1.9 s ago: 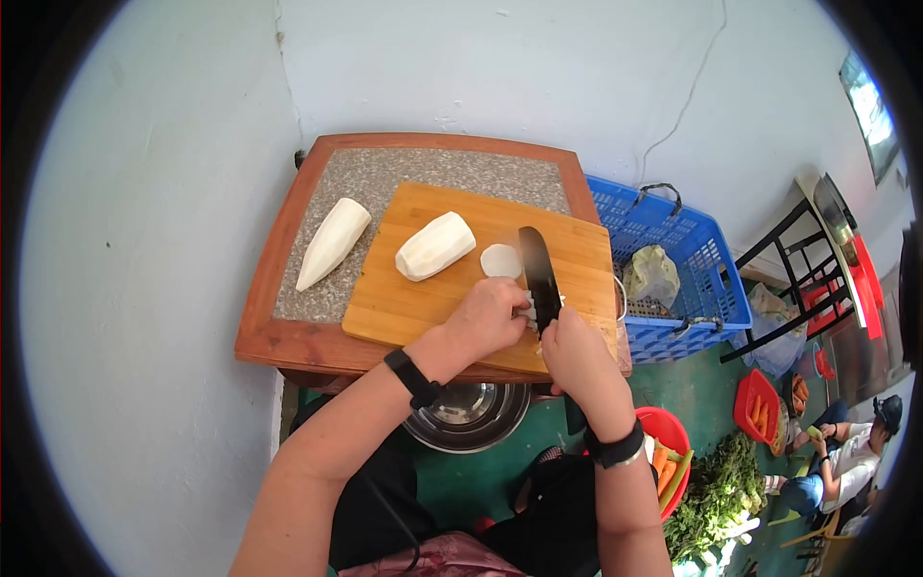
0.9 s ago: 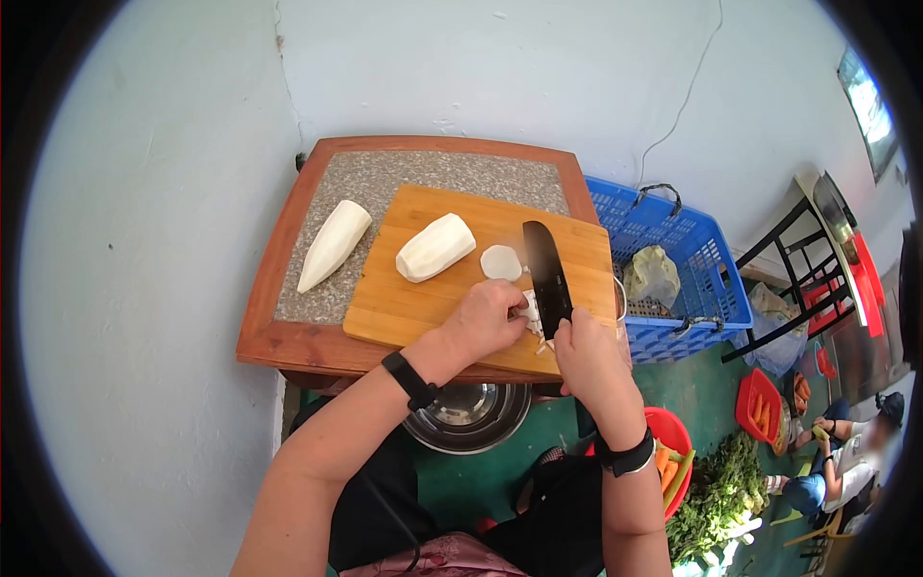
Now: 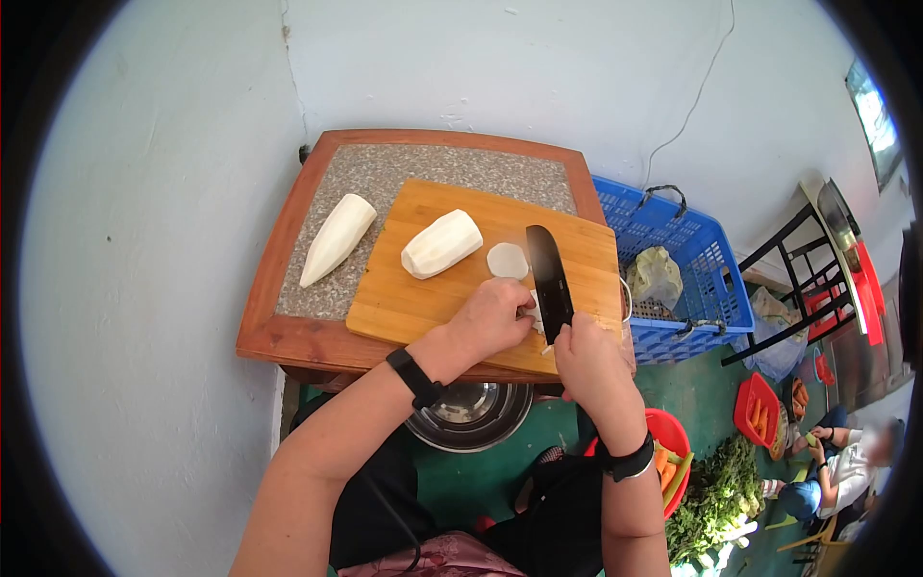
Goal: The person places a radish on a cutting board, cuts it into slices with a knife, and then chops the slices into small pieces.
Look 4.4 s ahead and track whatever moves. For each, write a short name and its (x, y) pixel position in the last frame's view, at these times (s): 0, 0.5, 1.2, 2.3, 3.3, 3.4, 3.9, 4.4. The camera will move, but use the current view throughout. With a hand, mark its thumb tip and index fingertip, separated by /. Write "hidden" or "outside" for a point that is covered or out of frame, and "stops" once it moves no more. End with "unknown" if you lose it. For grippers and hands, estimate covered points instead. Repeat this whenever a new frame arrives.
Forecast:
black kitchen knife: (549, 284) (556, 268) (550, 283) (545, 287) (555, 300) (563, 298) (562, 295) (562, 306)
left hand: (530, 317)/(529, 307) (533, 320)/(531, 305) (529, 318)/(527, 311) (529, 319)/(525, 312) (514, 288)/(519, 254) (511, 287)/(516, 244) (498, 273)/(508, 226) (497, 260)/(493, 250)
right hand: (564, 331)/(571, 343) (568, 306)/(573, 323) (565, 331)/(566, 337) (555, 337)/(562, 347) (556, 355)/(564, 354) (563, 356)/(568, 355) (552, 358)/(561, 352) (549, 362)/(555, 349)

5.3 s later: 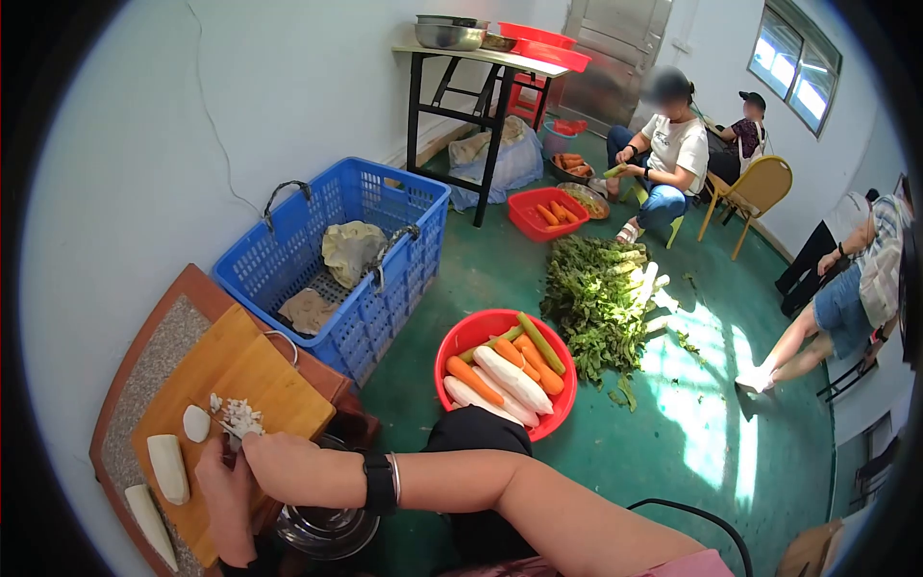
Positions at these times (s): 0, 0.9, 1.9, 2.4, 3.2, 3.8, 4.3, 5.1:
black kitchen knife: (231, 440) (217, 431) (220, 432) (228, 441) (242, 451) (226, 439) (233, 451) (213, 430)
right hand: (263, 465)/(261, 454) (256, 456)/(268, 451) (262, 455)/(271, 448) (264, 455)/(282, 450) (283, 470)/(303, 466) (267, 458)/(286, 455) (273, 466)/(293, 461) (249, 446)/(271, 447)

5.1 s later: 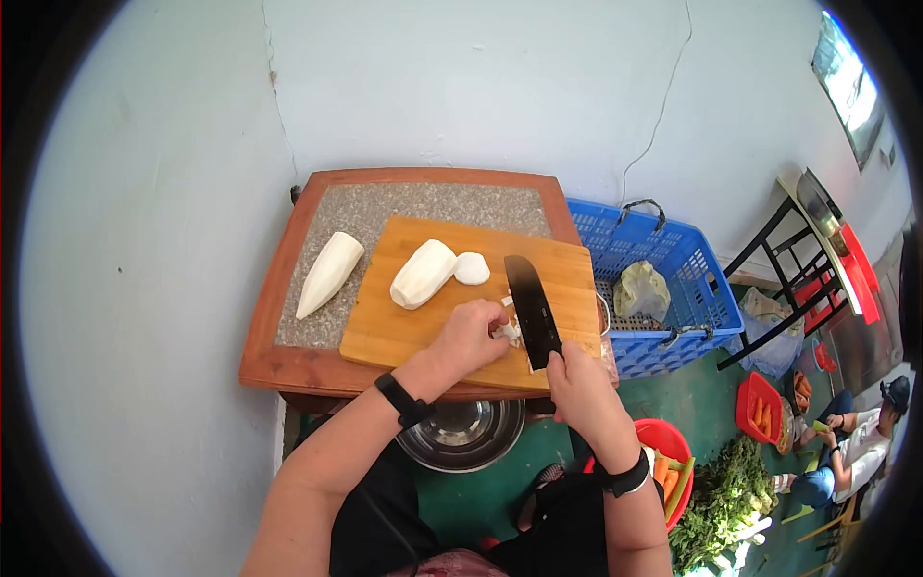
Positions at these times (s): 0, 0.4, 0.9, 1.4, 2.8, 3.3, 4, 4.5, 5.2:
black kitchen knife: (534, 313) (524, 322) (526, 332) (528, 305) (513, 312) (524, 308) (521, 318) (512, 308) (516, 309)
bunch of cut radish strips and bits: (513, 329) (518, 328) (526, 324) (513, 331) (531, 318) (510, 331) (524, 323) stops
right hand: (553, 356)/(559, 372) (544, 365)/(553, 377) (549, 371)/(560, 386) (548, 349)/(552, 364) (527, 351)/(536, 363) (543, 349)/(549, 363) (535, 364)/(543, 374) (526, 350)/(535, 356) (532, 351)/(539, 363)

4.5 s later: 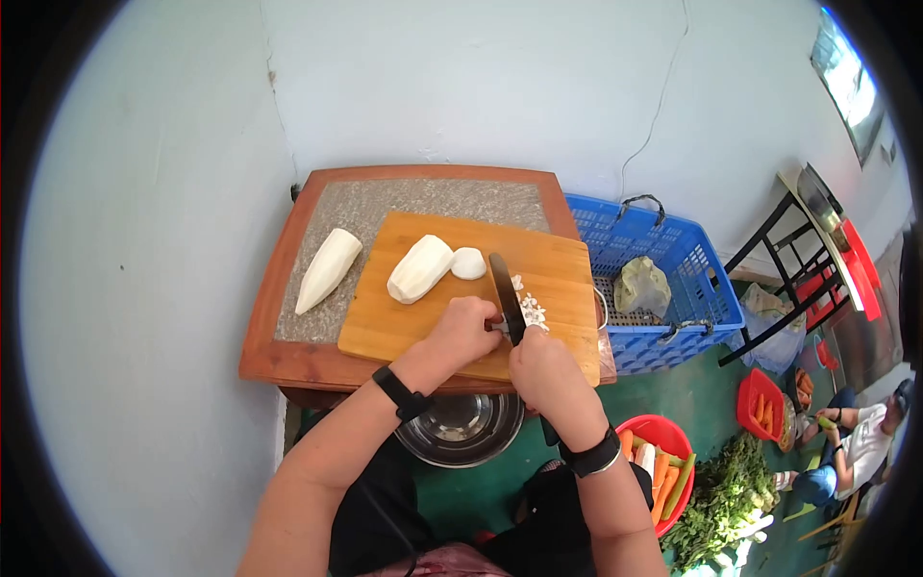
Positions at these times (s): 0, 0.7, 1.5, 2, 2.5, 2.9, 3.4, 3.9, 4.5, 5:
bunch of cut radish strips and bits: (526, 313) (526, 315) (515, 321) (510, 323) (527, 314) (526, 313) (528, 314) (514, 318) (527, 315) (529, 313)
right hand: (522, 343)/(531, 350) (527, 344)/(535, 356) (531, 337)/(540, 351) (541, 340)/(547, 359) (530, 352)/(537, 363) (526, 333)/(536, 348) (525, 347)/(532, 359) (532, 340)/(536, 349) (529, 359)/(537, 369) (529, 339)/(533, 353)

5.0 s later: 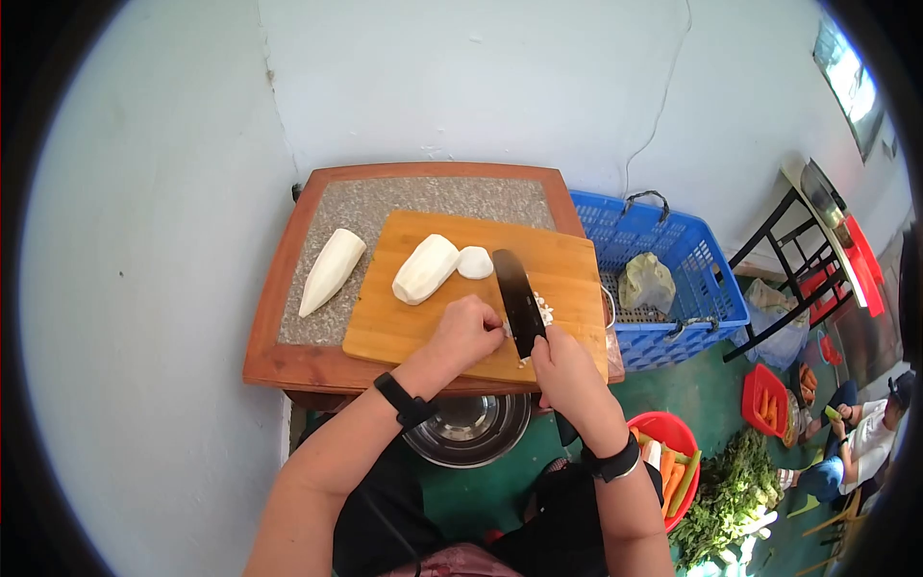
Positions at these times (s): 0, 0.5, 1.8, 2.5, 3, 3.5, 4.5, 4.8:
black kitchen knife: (519, 303) (513, 310) (549, 285) (567, 282) (554, 276) (548, 277) (533, 290) (534, 290)
left hand: (500, 333)/(496, 325) (500, 332)/(497, 326) (502, 311)/(502, 304) (531, 299)/(524, 293) (515, 302)/(516, 293) (527, 345)/(512, 323) (515, 311)/(504, 296) (518, 312)/(509, 296)
right hand: (539, 340)/(542, 354) (534, 351)/(540, 363) (576, 347)/(579, 311) (591, 335)/(595, 304) (580, 331)/(582, 299) (573, 327)/(574, 295) (563, 333)/(563, 302) (567, 329)/(567, 298)

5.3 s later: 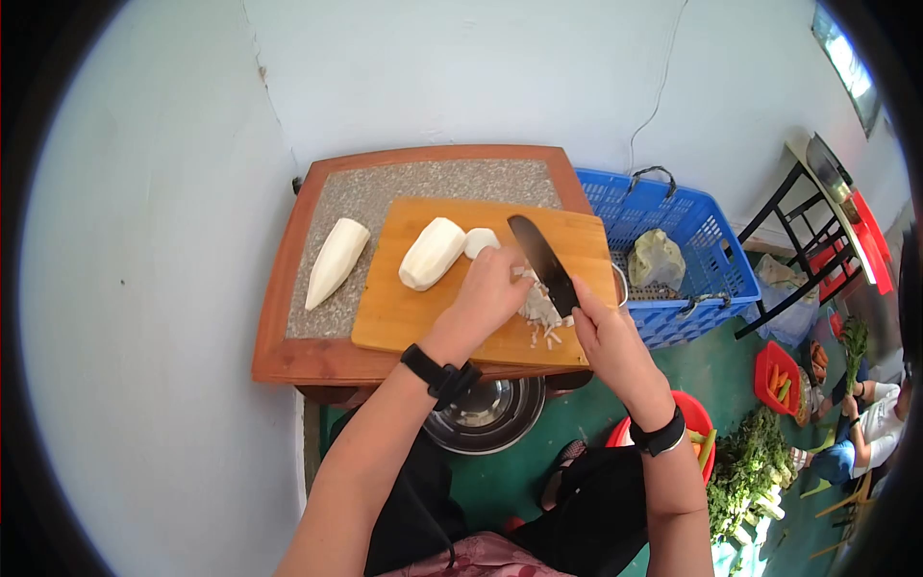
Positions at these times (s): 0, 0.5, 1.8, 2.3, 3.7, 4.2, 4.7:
black kitchen knife: (547, 268) (548, 272) (586, 227) (593, 233) (544, 279) (535, 265) (550, 254)
left hand: (532, 281)/(520, 264) (528, 283)/(515, 266) (622, 441)/(616, 422) (629, 408)/(650, 393) (541, 339)/(538, 314) (532, 322)/(535, 310) (527, 312)/(525, 294)
right hand: (578, 316)/(577, 285) (578, 313)/(576, 287) (606, 268)/(602, 242) (608, 270)/(600, 244) (571, 326)/(572, 292) (558, 312)/(558, 280) (578, 309)/(580, 276)

